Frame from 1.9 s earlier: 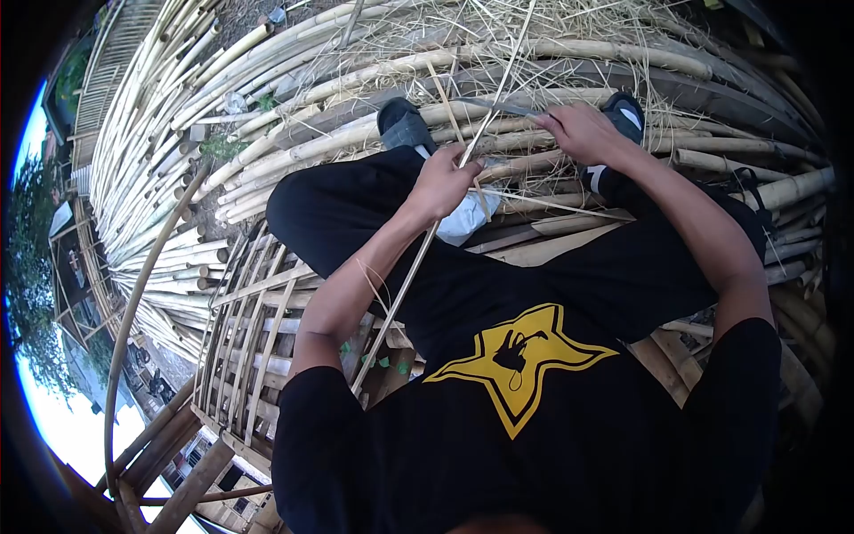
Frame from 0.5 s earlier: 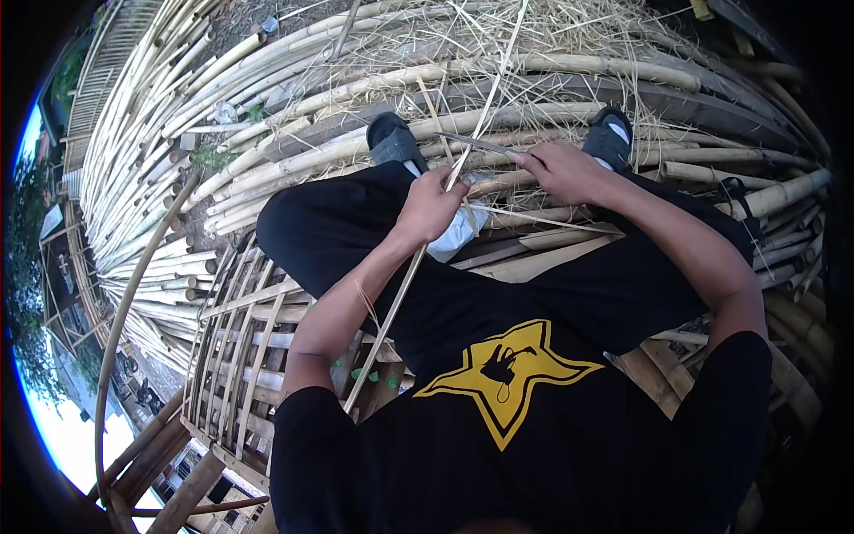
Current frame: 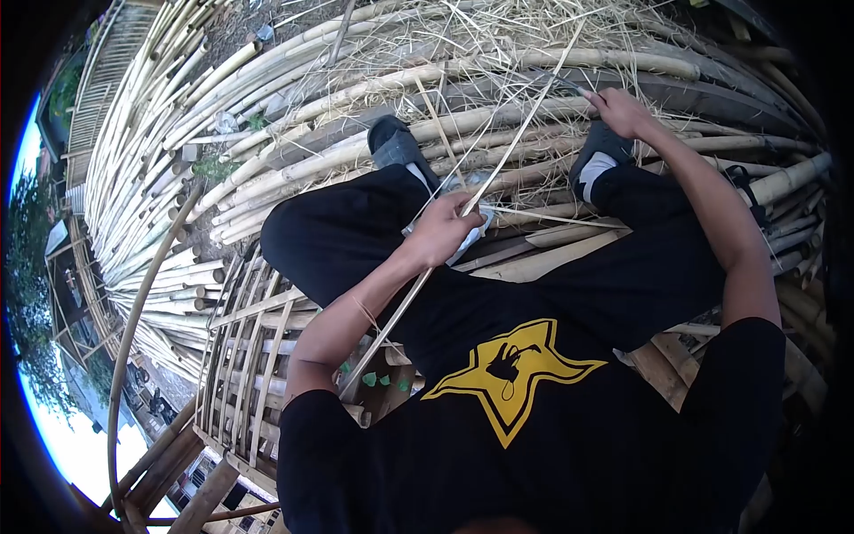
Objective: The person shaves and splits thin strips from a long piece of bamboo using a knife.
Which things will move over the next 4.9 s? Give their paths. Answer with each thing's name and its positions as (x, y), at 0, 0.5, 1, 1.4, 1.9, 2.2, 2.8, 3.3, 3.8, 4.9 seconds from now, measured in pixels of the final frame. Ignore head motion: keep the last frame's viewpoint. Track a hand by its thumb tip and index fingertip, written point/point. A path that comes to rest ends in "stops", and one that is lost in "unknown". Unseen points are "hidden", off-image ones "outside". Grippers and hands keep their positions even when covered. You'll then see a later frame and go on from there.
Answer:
long flat bamboo strip: (467, 210) (474, 213) (471, 218) (488, 212) (488, 214) (474, 193) (457, 180) (460, 180) (463, 183) (465, 191)
black-handled knife: (579, 91) (605, 80) (570, 83) (557, 125) (598, 76) (707, 56) (496, 112) (495, 151) (491, 162) (520, 118)
left hand: (481, 218)/(474, 223) (481, 241)/(473, 244) (473, 254)/(467, 255) (476, 254)/(468, 261) (476, 256)/(469, 262) (477, 233)/(467, 245) (475, 196)/(463, 189) (485, 188)/(467, 183) (479, 191)/(462, 183) (480, 204)/(465, 197)
right hand: (581, 94)/(603, 115) (610, 80)/(629, 98) (573, 85)/(586, 123) (572, 132)/(594, 137) (625, 92)/(636, 98) (706, 64)/(716, 77) (524, 119)/(553, 126) (517, 159)/(540, 164) (510, 167)/(539, 178) (533, 114)/(562, 131)

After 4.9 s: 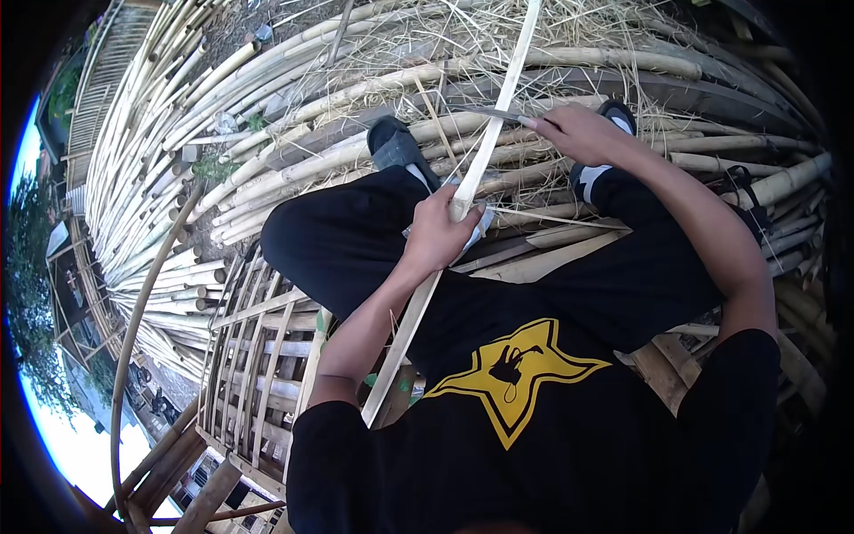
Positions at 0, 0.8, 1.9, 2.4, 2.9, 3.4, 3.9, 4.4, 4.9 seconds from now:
black-handled knife: (520, 120) (543, 87) (516, 136) (661, 16) (504, 87) (494, 167) (501, 160) (553, 69) (492, 150)
left hand: (479, 208)/(464, 200) (475, 225)/(461, 219) (457, 284)/(447, 284) (455, 279)/(443, 279) (492, 188)/(495, 201) (481, 184)/(482, 200) (475, 190)/(465, 200) (480, 193)/(472, 206) (478, 189)/(467, 199)
right hand: (533, 116)/(562, 133) (557, 94)/(578, 103) (539, 136)/(557, 137) (667, 27)/(676, 37) (524, 102)/(546, 112) (513, 176)/(533, 185) (519, 166)/(536, 167) (560, 79)/(581, 101) (511, 156)/(540, 166)

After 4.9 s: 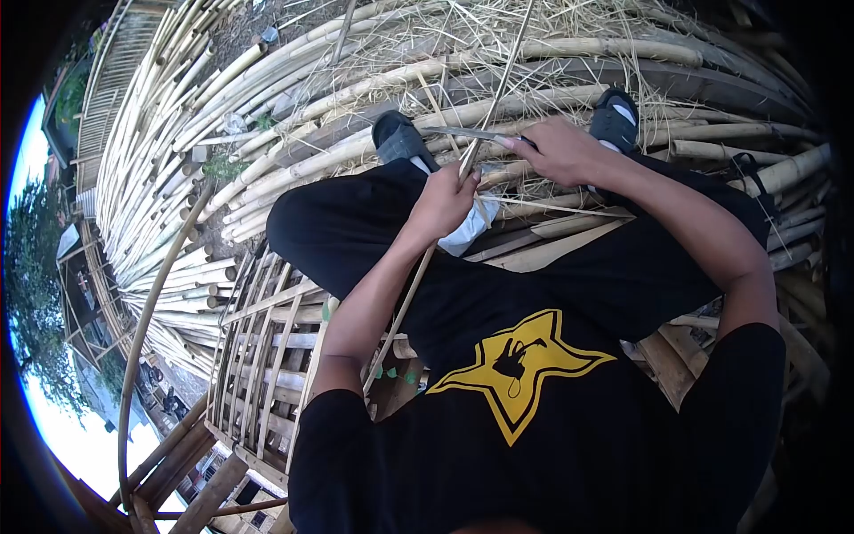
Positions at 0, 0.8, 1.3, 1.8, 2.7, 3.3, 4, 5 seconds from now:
long flat bamboo strip: (463, 174) (468, 179) (471, 192) (478, 203) (497, 192) (482, 188) (438, 162) outside
black-handled knife: (490, 136) (510, 135) (551, 74) (583, 72) (599, 41) (541, 87) outside outside
left hand: (477, 175)/(467, 185) (472, 188)/(461, 191) (481, 197)/(471, 197) (477, 236)/(465, 245) (492, 235)/(481, 246) (463, 254)/(456, 259) (448, 173)/(451, 175) outside
right hand: (508, 141)/(539, 151) (519, 135)/(557, 153) (562, 86)/(591, 109) (591, 73)/(612, 89) (604, 47)/(629, 66) (570, 90)/(588, 97) outside/(596, 6) (503, 53)/(540, 34)

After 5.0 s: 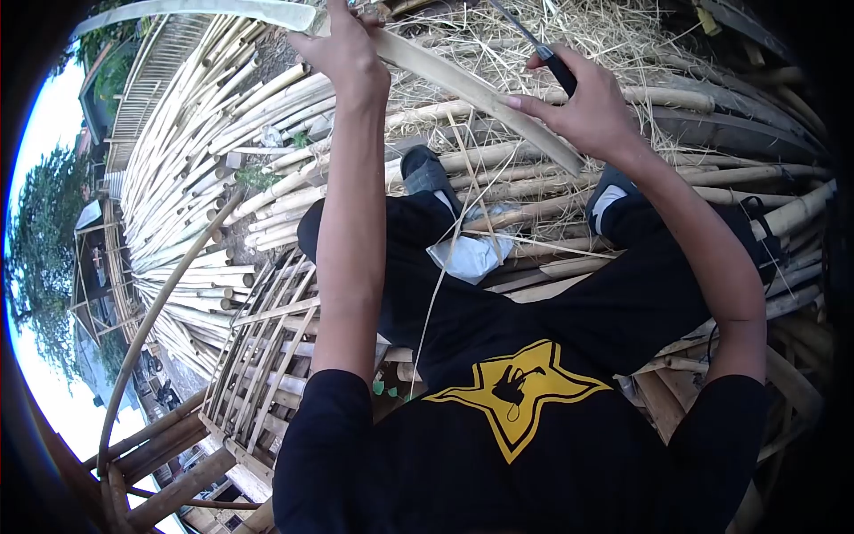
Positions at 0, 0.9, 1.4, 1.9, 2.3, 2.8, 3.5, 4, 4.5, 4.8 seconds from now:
long flat bamboo strip: (327, 25) (270, 93) (210, 128) (280, 142) (393, 132) (420, 118) (458, 189) (477, 207) (482, 215) (483, 218)
black-handled knife: (535, 43) (507, 54) (597, 12) (544, 14) (488, 87) (532, 34) (526, 76) (525, 139) (535, 152) (530, 155)
long thin bamboo shaving: (450, 247) (504, 242) (536, 215) hidden hidden hidden hidden hidden hidden hidden
left hand: outside/(313, 6) (278, 71)/(255, 92) (195, 118)/(180, 129) (284, 114)/(294, 98) (420, 114)/(428, 114) (353, 165)/(316, 138) (473, 173)/(467, 198) (519, 185)/(498, 208) (517, 186)/(496, 217) (512, 186)/(493, 212)
right hand: (515, 101)/(549, 85) (539, 78)/(553, 73) (582, 26)/(592, 36) (544, 47)/(548, 12) (535, 108)/(523, 81) (578, 67)/(570, 40) (552, 99)/(568, 101) (545, 156)/(560, 157) (555, 162)/(568, 159) (552, 167)/(566, 162)

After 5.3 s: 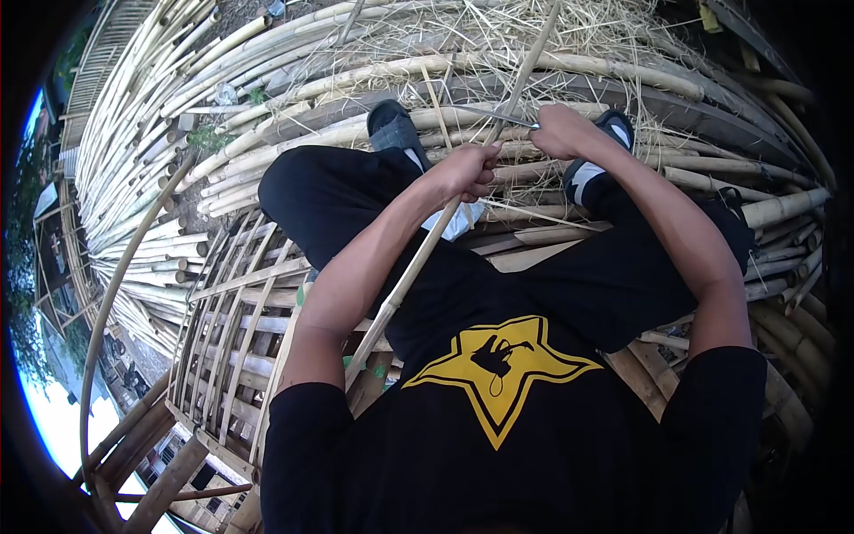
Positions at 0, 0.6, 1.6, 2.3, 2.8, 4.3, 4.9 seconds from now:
long flat bamboo strip: (460, 191) (468, 182) (482, 183) (468, 187) (473, 190) (460, 184) (470, 188)
black-handled knife: (518, 121) (531, 116) (537, 100) (534, 99) (537, 91) (524, 93) (525, 100)
left hand: (500, 143)/(482, 166) (502, 149)/(479, 177) (501, 161)/(488, 179) (492, 161)/(476, 177) (503, 156)/(493, 174) (489, 148)/(475, 170) (493, 139)/(486, 179)
right hand: (542, 137)/(552, 136) (551, 129)/(562, 127) (565, 108)/(571, 106) (546, 121)/(567, 114) (556, 93)/(561, 93) (525, 96)/(546, 110) (521, 105)/(539, 118)

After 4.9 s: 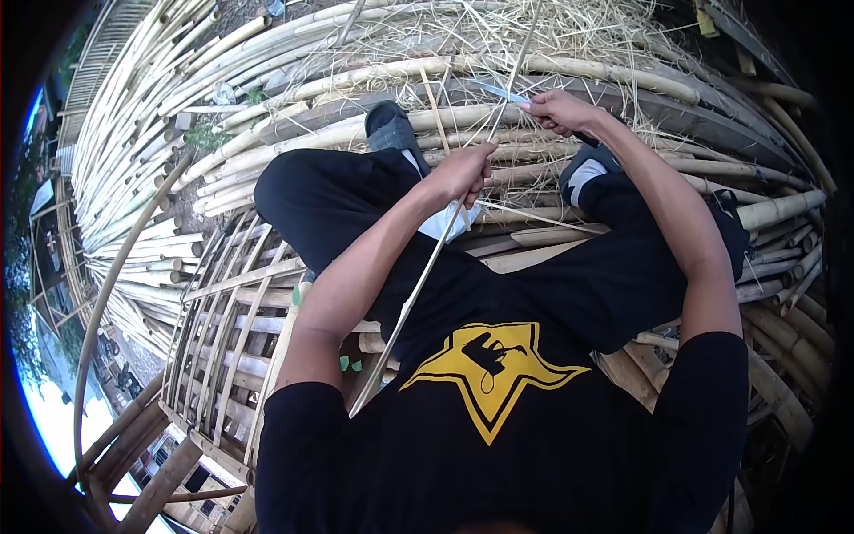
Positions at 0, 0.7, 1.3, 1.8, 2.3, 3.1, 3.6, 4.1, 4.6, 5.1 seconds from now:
long flat bamboo strip: (468, 187) (486, 181) (467, 199) (461, 204) (458, 198) (454, 217) (459, 189) (448, 192) (451, 194) (455, 192)
black-handled knife: (523, 101) (507, 167) (511, 137) (516, 130) (521, 110) (513, 116) (508, 121) (498, 126) (499, 128) (507, 134)
left hand: (492, 139)/(484, 178) (487, 148)/(455, 162) (496, 163)/(496, 175) (491, 150)/(482, 175) (490, 144)/(480, 164) (475, 181)/(471, 178) (482, 120)/(486, 164) (475, 121)/(477, 147) (459, 110)/(480, 150) (488, 123)/(485, 157)
right hand: (519, 107)/(537, 120) (513, 172)/(533, 181) (513, 153)/(530, 147) (533, 137)/(543, 134) (536, 113)/(539, 114) (509, 100)/(514, 100) (522, 129)/(539, 120) (493, 137)/(530, 148) (505, 151)/(521, 152) (500, 152)/(526, 159)

